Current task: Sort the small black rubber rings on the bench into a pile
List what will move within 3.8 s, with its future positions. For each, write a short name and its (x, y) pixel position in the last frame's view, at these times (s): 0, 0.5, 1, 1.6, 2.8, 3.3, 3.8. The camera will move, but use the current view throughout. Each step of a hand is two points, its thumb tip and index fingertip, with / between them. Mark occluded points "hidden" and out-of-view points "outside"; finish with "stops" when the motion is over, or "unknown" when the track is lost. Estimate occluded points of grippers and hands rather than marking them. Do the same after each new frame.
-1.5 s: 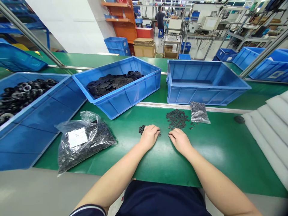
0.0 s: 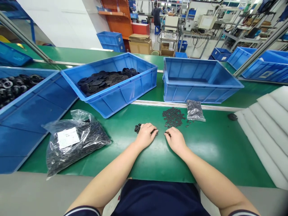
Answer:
small black rubber ring: (157, 134) hidden hidden hidden (164, 140) stops
left hand: (157, 130)/(156, 131) (158, 130)/(157, 131) (161, 133)/(159, 132) (161, 135)/(161, 132) (182, 123)/(181, 115) (204, 144)/(196, 123) (206, 143)/(197, 121)
right hand: (166, 133)/(165, 135) (165, 135)/(165, 134) (167, 129)/(167, 130) (191, 123)/(189, 122) (194, 115)/(198, 113) (196, 120)/(195, 121) (198, 123)/(195, 121)

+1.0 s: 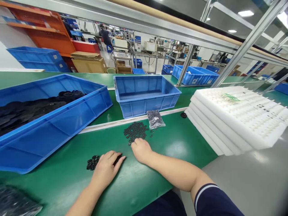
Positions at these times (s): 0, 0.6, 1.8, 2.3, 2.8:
left hand: (125, 156)/(123, 155) (125, 157)/(125, 154) (146, 135)/(144, 127) (169, 147)/(159, 130) (171, 145)/(159, 128)
right hand: (133, 147)/(134, 147) (155, 132)/(154, 131) (156, 124)/(160, 120) (159, 127)/(159, 128) (161, 129)/(158, 128)

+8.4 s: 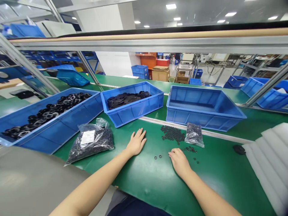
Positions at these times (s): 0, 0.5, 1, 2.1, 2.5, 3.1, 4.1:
small black rubber ring: (156, 158) (156, 158) (156, 158) (156, 158) (156, 158) (165, 153) (158, 150)
left hand: (146, 139)/(146, 131) (148, 140)/(146, 130) (151, 141)/(149, 128) (152, 142)/(150, 130) (152, 141)/(150, 130) (149, 138)/(152, 137) (156, 142)/(156, 143)
right hand: (171, 155)/(169, 156) (175, 156)/(171, 156) (175, 156)/(172, 155) (160, 156)/(159, 156) (163, 151)/(162, 150) (167, 153)/(166, 150) (163, 154)/(162, 153)

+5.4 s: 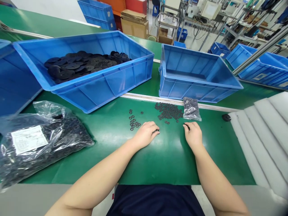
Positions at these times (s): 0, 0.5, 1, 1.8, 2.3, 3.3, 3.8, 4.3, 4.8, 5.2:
left hand: (159, 133)/(159, 132) (148, 121)/(145, 112) (152, 125)/(148, 113) unknown
right hand: (185, 125)/(183, 124) (178, 127)/(176, 128) (177, 128)/(175, 128) (160, 132)/(158, 133) (161, 132)/(159, 133) (183, 125)/(182, 125) (170, 131)/(167, 128) (168, 130)/(166, 131) (168, 130)/(167, 130) (161, 138)/(159, 138)

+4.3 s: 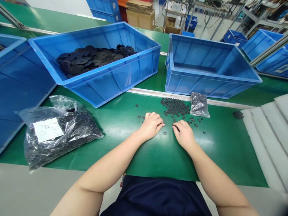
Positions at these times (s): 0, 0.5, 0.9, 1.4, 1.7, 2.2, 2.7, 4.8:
left hand: (165, 124)/(162, 125) (152, 114)/(149, 113) (154, 118)/(153, 116) (152, 122)/(150, 120) (154, 120)/(152, 120) (151, 116)/(150, 116) (161, 124)/(161, 121) unknown
right hand: (174, 126)/(172, 127) (175, 126)/(173, 126) (167, 133)/(165, 134) (165, 135)/(163, 136) (167, 130)/(166, 131) (186, 122)/(186, 120) (182, 123)/(180, 122) (165, 126)/(163, 125)

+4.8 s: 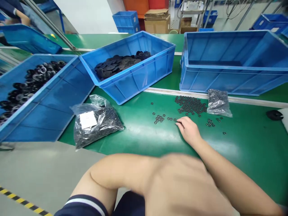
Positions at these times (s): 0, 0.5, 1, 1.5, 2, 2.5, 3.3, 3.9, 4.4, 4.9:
right hand: (177, 122)/(176, 122) (174, 119)/(173, 120) (179, 119)/(178, 120) (177, 121)/(176, 119) (213, 124)/(214, 124) (195, 126)/(194, 127) (188, 129)/(185, 129) (190, 120)/(187, 119) (184, 125)/(183, 123) (221, 130)/(220, 130)

